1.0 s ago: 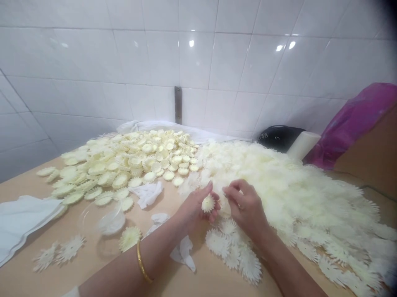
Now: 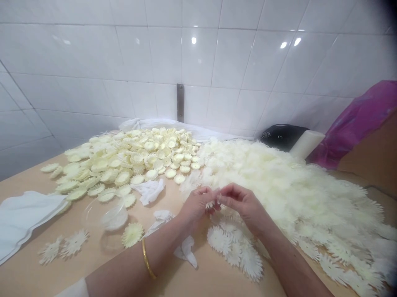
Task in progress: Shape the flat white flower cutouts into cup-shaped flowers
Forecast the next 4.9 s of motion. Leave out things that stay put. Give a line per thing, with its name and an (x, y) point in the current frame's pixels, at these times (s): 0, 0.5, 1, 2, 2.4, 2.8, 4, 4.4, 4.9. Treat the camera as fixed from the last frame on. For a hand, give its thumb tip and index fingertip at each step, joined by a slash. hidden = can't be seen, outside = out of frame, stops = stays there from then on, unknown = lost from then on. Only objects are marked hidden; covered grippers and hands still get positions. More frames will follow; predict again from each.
small stack of cream flower cutouts: (211, 203) (210, 203) (212, 205) (212, 194) (218, 197) (211, 194) (223, 202) (211, 210) (216, 196)
left hand: (219, 190)/(213, 199) (219, 189)/(213, 199) (220, 190)/(215, 202) (215, 183)/(212, 192) (219, 189)/(226, 192) (217, 186)/(216, 191) unknown
right hand: (220, 196)/(222, 198) (238, 180)/(241, 191) (237, 180)/(246, 191) (225, 191)/(224, 194) (223, 191)/(223, 193) (220, 193)/(220, 197) (227, 192)/(228, 199) (217, 204)/(221, 212) (223, 196)/(226, 205)

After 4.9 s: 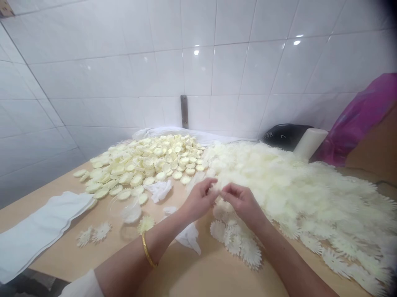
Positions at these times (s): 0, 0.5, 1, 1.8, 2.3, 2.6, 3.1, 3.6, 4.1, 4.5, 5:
left hand: (221, 190)/(221, 186) (222, 189)/(216, 197) (214, 180)/(217, 195) (218, 186)/(213, 195) (218, 186)/(216, 194) (221, 190)/(216, 195) (222, 194)/(214, 196) (225, 193)/(214, 198) (223, 191)/(217, 197) (225, 194)/(224, 196) (225, 192)/(220, 198)
right hand: (222, 191)/(226, 199) (222, 191)/(225, 199) (224, 190)/(225, 198) (223, 191)/(222, 196) (223, 190)/(223, 194) (227, 188)/(228, 195) (221, 190)/(225, 193) (233, 183)/(236, 192) (226, 183)/(231, 197) (219, 191)/(225, 198) (226, 185)/(229, 194)

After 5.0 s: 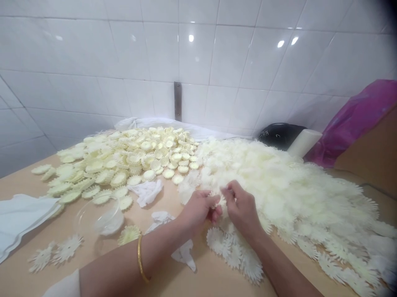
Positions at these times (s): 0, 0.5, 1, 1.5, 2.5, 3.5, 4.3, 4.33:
small stack of cream flower cutouts: (218, 201) (229, 218) (212, 199) (210, 200) (213, 200) (220, 201) (215, 201) (215, 202)
left hand: (224, 197)/(219, 203) (241, 229)/(234, 233) (223, 199)/(215, 207) (217, 189)/(209, 206) (208, 184)/(222, 206) (220, 194)/(221, 198) (222, 200)/(217, 198) (222, 201)/(217, 198)
right hand: (225, 189)/(229, 198) (250, 177)/(254, 188) (235, 191)/(233, 190) (220, 194)/(226, 199) (223, 201)/(220, 205) (227, 194)/(226, 201) (220, 196)/(221, 203) (218, 197)/(220, 203)

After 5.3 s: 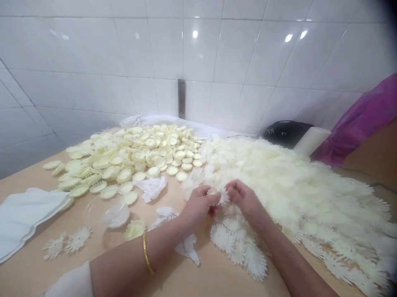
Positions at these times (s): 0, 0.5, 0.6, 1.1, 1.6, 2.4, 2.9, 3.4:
small stack of cream flower cutouts: (215, 197) (222, 198) (221, 194) (222, 189) (230, 207) (207, 188) (213, 187) (212, 197)
bunch of flat white flower cutouts: (239, 245) (239, 245) (239, 245) (239, 245) (239, 245) (235, 238) (244, 190) (240, 202)
left hand: (224, 196)/(219, 198) (229, 194)/(220, 198) (228, 193)/(219, 196) (229, 195)/(217, 200) (242, 215)/(219, 213) (217, 183)/(212, 191) (218, 190)/(213, 197) (218, 189)/(217, 197)
right hand: (225, 189)/(226, 194) (227, 187)/(232, 202) (228, 184)/(234, 201) (230, 183)/(236, 199) (255, 172)/(254, 186) (225, 230)/(220, 201) (230, 184)/(229, 175) (238, 177)/(240, 175)

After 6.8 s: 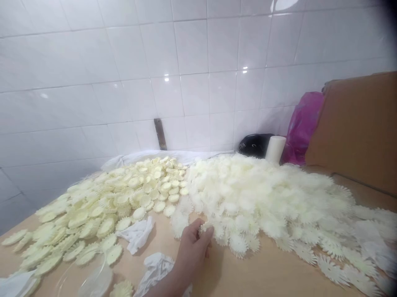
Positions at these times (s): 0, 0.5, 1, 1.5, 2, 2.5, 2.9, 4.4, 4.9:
small stack of cream flower cutouts: (204, 227) (205, 229) (203, 227) (201, 231) (208, 226) (206, 227) (205, 221) (212, 234) (209, 250)
left hand: (212, 228)/(206, 238) (213, 228)/(210, 236) (209, 223)/(206, 234) (202, 216)/(204, 229) (206, 219)/(210, 224) (203, 217)/(209, 226) (200, 213)/(207, 218) (216, 223)/(219, 234) (221, 252)/(223, 262)

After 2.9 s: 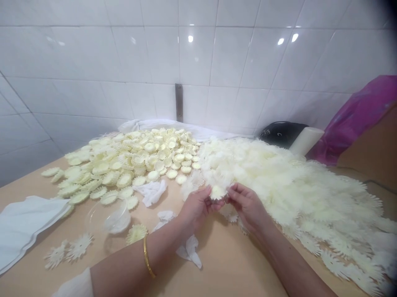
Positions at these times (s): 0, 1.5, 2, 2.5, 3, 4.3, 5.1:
small stack of cream flower cutouts: (217, 193) (223, 205) (223, 217) (216, 209) (214, 202) (214, 201) (219, 206)
left hand: (214, 185)/(219, 191) (231, 197)/(230, 207) (235, 221)/(235, 229) (227, 203)/(224, 203) (224, 197)/(218, 201) (223, 206)/(220, 198) (221, 194)/(225, 200)
right hand: (228, 189)/(231, 196) (225, 187)/(232, 201) (239, 179)/(245, 193) (233, 187)/(235, 198) (226, 193)/(234, 203) (235, 186)/(236, 192) (223, 196)/(223, 200)

